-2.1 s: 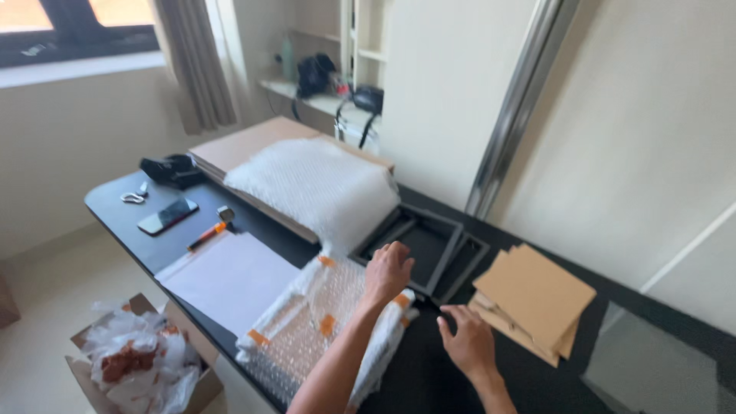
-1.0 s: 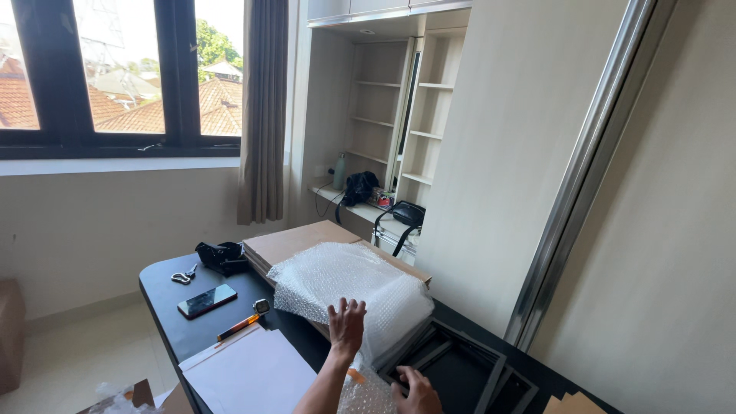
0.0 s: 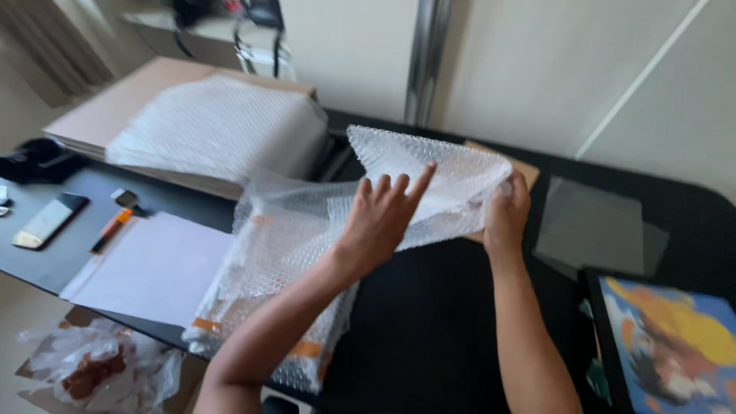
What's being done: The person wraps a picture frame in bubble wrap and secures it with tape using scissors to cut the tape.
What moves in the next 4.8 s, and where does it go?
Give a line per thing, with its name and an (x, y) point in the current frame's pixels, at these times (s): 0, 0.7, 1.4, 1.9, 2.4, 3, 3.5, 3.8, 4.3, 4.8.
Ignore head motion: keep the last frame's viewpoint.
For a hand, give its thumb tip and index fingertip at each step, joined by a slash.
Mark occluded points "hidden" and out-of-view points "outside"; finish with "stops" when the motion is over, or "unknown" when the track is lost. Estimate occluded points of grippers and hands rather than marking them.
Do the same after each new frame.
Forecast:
long bubble wrap sheet: (345, 219) (486, 295) (473, 259) (506, 272) (497, 283) (496, 278) (514, 279) stops
black frame with cartoon picture: (673, 351) (673, 351) (673, 351) (673, 351) (673, 351) (673, 351) (673, 351) (688, 358) (731, 354) outside
left hand: (396, 220)/(430, 165) (489, 214)/(514, 210) (497, 337)/(485, 297) (499, 307)/(485, 271) (490, 290)/(473, 263) (482, 298)/(470, 260) (546, 333)/(551, 301) (621, 354)/(595, 336) (638, 347)/(622, 344) (642, 335)/(637, 340)
right hand: (494, 188)/(495, 163) (548, 283)/(599, 248) (591, 193)/(624, 167) (515, 273)/(523, 261) (502, 293)/(514, 269) (485, 312)/(495, 285) (646, 326)/(669, 309) outside outside outside

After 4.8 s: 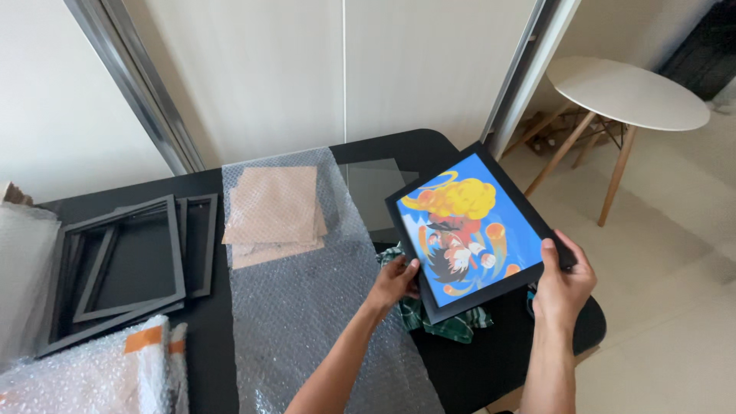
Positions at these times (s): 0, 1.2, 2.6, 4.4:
black frame with cartoon picture: (471, 230) (293, 320) (332, 333) (324, 338)
left hand: (418, 261)/(420, 265) (217, 297)/(266, 289) (263, 325)/(263, 331) outside
right hand: (548, 241)/(555, 232) (355, 288)/(362, 261) (382, 312)/(383, 292) outside/(455, 386)

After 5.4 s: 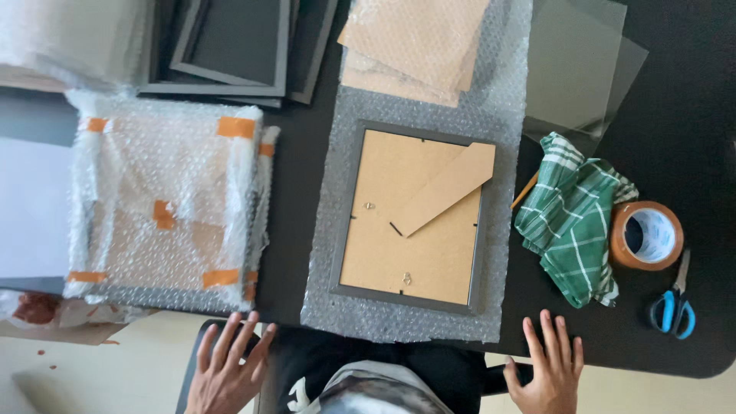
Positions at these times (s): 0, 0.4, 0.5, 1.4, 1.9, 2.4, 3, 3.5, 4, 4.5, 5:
long bubble wrap sheet: (428, 118) (428, 133) (430, 131) (428, 123) (433, 123) (436, 123) (430, 118) (414, 308) (411, 292) (409, 280) (408, 309)
left hand: (268, 350)/(276, 324) (386, 349)/(388, 321) (388, 356)/(386, 324) (388, 314)/(388, 297) (396, 305)/(400, 293) (386, 325)/(388, 314) (372, 294)/(365, 291) (361, 318)/(361, 312) (361, 314)/(357, 309) (360, 315)/(354, 309) (358, 334)/(356, 330)
right hand: (510, 359)/(526, 319) (401, 358)/(403, 331) (397, 352)/(396, 332) (410, 348)/(408, 348) (411, 345)/(412, 340) (420, 334)/(423, 325) (464, 304)/(464, 299) (454, 325)/(456, 324) (451, 326)/(458, 325) (451, 332)/(457, 330) (464, 338)/(464, 335)

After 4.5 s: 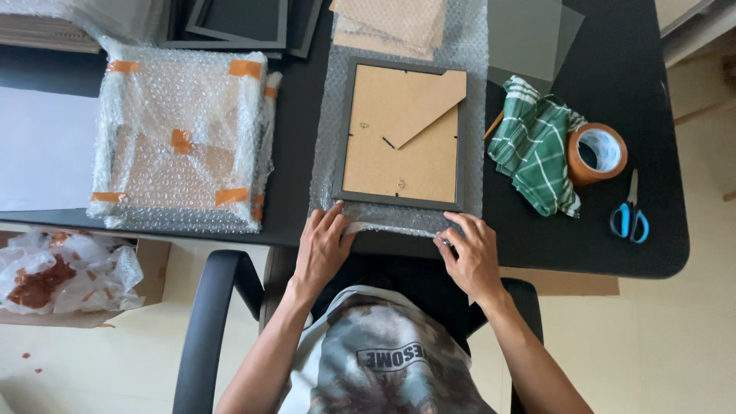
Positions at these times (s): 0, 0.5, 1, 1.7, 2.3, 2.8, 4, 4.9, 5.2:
long bubble wrap sheet: (397, 219) (398, 228) (398, 196) (399, 191) (402, 190) (401, 193) (398, 194) (407, 180) (409, 180)
black frame with cartoon picture: (403, 135) (403, 135) (403, 135) (403, 135) (407, 145) (407, 148) (403, 146) (408, 147) (414, 148)
left hand: (353, 231)/(348, 223) (352, 232)/(350, 231) (351, 190)/(345, 179) (338, 173)/(326, 172) (364, 216)/(352, 190) (359, 217)/(345, 180) (327, 220)/(341, 192) (324, 210)/(339, 179) (336, 208)/(343, 178)
right hand: (435, 241)/(440, 240) (446, 241)/(446, 238) (445, 203)/(448, 199) (452, 192)/(462, 178) (455, 192)/(476, 179) (455, 194)/(469, 182) (447, 233)/(457, 190) (479, 216)/(479, 189) (494, 213)/(488, 185)

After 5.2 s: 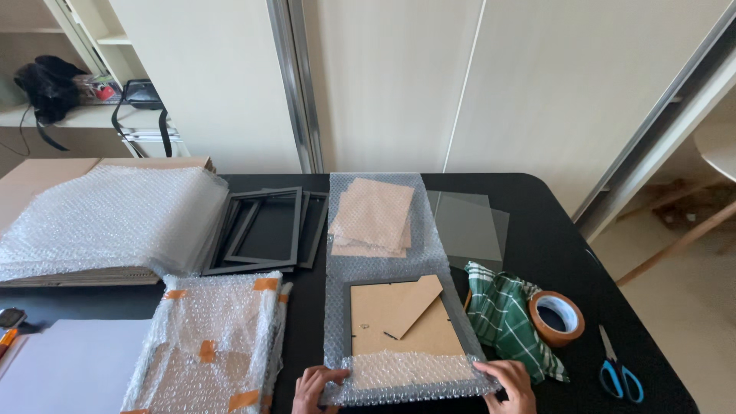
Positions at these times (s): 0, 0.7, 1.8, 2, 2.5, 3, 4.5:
long bubble wrap sheet: (405, 366) (404, 344) (395, 279) (391, 275) (390, 290) (392, 325) (390, 336)
black frame with cartoon picture: (405, 335) (406, 327) (395, 287) (391, 282) (389, 299) (393, 349) (390, 359)
left hand: (342, 404)/(347, 372) (329, 376)/(338, 350) (333, 255)/(328, 272) (334, 239)/(328, 259) (334, 243)/(329, 265) (335, 286)/(331, 308) (331, 318)/(318, 312)
right hand: (490, 390)/(476, 362) (485, 360)/(482, 338) (458, 258)/(471, 265) (453, 240)/(465, 254) (445, 246)/(456, 262) (445, 290)/(451, 309) (433, 298)/(443, 310)

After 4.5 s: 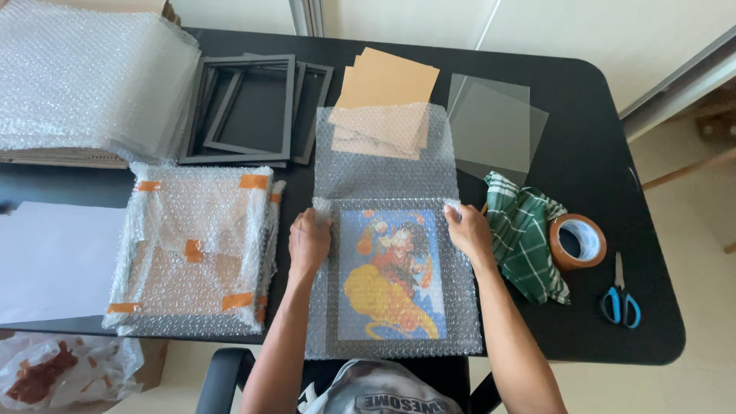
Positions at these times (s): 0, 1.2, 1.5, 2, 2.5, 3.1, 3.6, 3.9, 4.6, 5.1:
long bubble wrap sheet: (391, 244) (385, 237) (382, 233) (390, 247) (398, 236) (398, 267) (395, 274) (394, 272) (402, 270) (419, 268)
black frame with cartoon picture: (391, 274) (394, 275) (394, 275) (394, 275) (394, 275) (394, 275) (394, 275) (394, 275) (403, 270) (423, 266)
left hand: (328, 221)/(314, 213) (393, 212)/(384, 205) (389, 209)/(381, 208) (349, 192)/(331, 181) (348, 162)/(338, 155) (332, 245)/(336, 234) (328, 279)/(332, 274) (366, 295)/(375, 280) (373, 302)/(372, 298) (432, 300)/(425, 295)
right hand: (444, 209)/(452, 221) (393, 200)/(392, 191) (390, 195)/(387, 189) (443, 175)/(462, 158) (457, 172)/(459, 164) (463, 242)/(461, 232) (453, 292)/(451, 285) (455, 304)/(452, 295) (471, 300)/(471, 287) (560, 262)/(571, 249)

